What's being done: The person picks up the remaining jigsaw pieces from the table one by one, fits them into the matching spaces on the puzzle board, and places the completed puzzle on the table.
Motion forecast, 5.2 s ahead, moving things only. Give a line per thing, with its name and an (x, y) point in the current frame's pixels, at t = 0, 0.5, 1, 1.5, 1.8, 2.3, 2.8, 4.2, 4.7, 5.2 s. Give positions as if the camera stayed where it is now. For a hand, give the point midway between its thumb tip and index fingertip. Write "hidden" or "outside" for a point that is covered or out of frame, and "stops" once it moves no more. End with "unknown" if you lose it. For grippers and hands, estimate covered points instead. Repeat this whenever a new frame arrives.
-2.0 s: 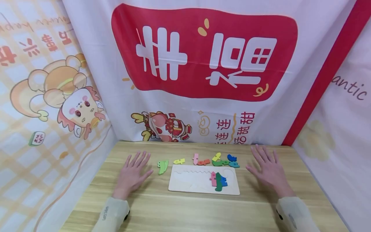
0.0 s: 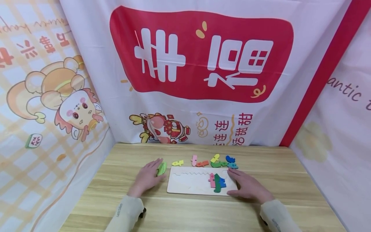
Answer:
light green crocodile head piece: (162, 168) (162, 168) (162, 168) (162, 167) (162, 165) (165, 165) (169, 168) (178, 177) stops
left hand: (162, 166) (161, 167) (160, 168) (160, 167) (160, 164) (162, 165) (166, 168) (175, 176) stops

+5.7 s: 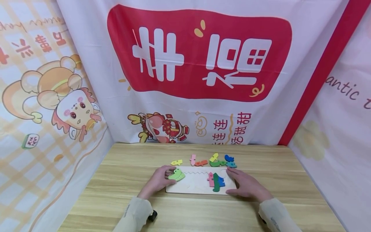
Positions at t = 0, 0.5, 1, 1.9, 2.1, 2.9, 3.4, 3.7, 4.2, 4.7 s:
left hand: (174, 174) (175, 175) (176, 176) (174, 176) (174, 177) (174, 179) (175, 175) (171, 163) stops

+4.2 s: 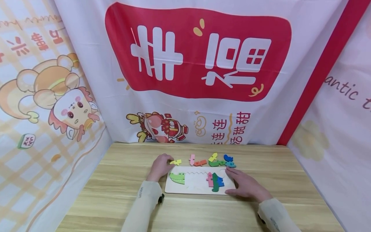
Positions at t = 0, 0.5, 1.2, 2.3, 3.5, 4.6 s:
yellow puzzle piece: (176, 162) (176, 161) (175, 159) (172, 159) (177, 165) (182, 169)
left hand: (172, 162) (172, 162) (173, 158) (173, 157) (177, 164) (180, 168)

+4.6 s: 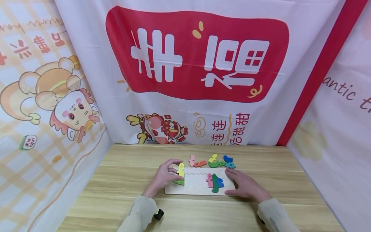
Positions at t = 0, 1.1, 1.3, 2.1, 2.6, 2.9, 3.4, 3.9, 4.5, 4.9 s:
yellow puzzle piece: (181, 169) (188, 176) (188, 177) (187, 177) stops
left hand: (180, 169) (187, 176) (187, 177) (186, 178) (186, 178) (186, 178) (186, 178) (183, 178) (172, 179) (172, 179)

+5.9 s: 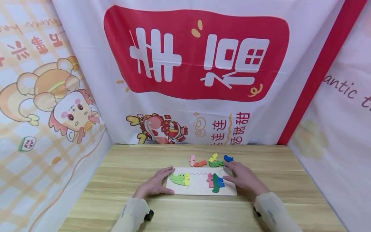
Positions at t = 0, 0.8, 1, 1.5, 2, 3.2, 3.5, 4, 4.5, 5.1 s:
light pink puzzle piece: (192, 160) (192, 160) (192, 160) (193, 160) (193, 158) (209, 163) (208, 162) (214, 157) (216, 158) (232, 156)
right hand: (220, 169) (198, 159) (192, 159) (188, 159) (189, 156) (205, 155) (207, 155) (209, 154) (210, 158) (225, 154)

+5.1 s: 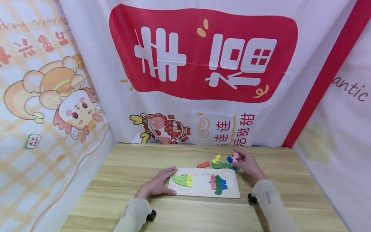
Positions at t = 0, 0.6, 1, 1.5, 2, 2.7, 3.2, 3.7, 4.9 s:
light pink puzzle piece: (235, 157) (244, 160) (244, 161) (244, 161) hidden hidden hidden hidden hidden
green puzzle piece: (219, 166) (219, 166) (219, 166) (219, 166) (219, 166) (220, 164) (220, 163) (225, 162) (227, 156)
right hand: (229, 155) (239, 157) (239, 158) (238, 158) (224, 161) (222, 164) (222, 161) (225, 150) (223, 153)

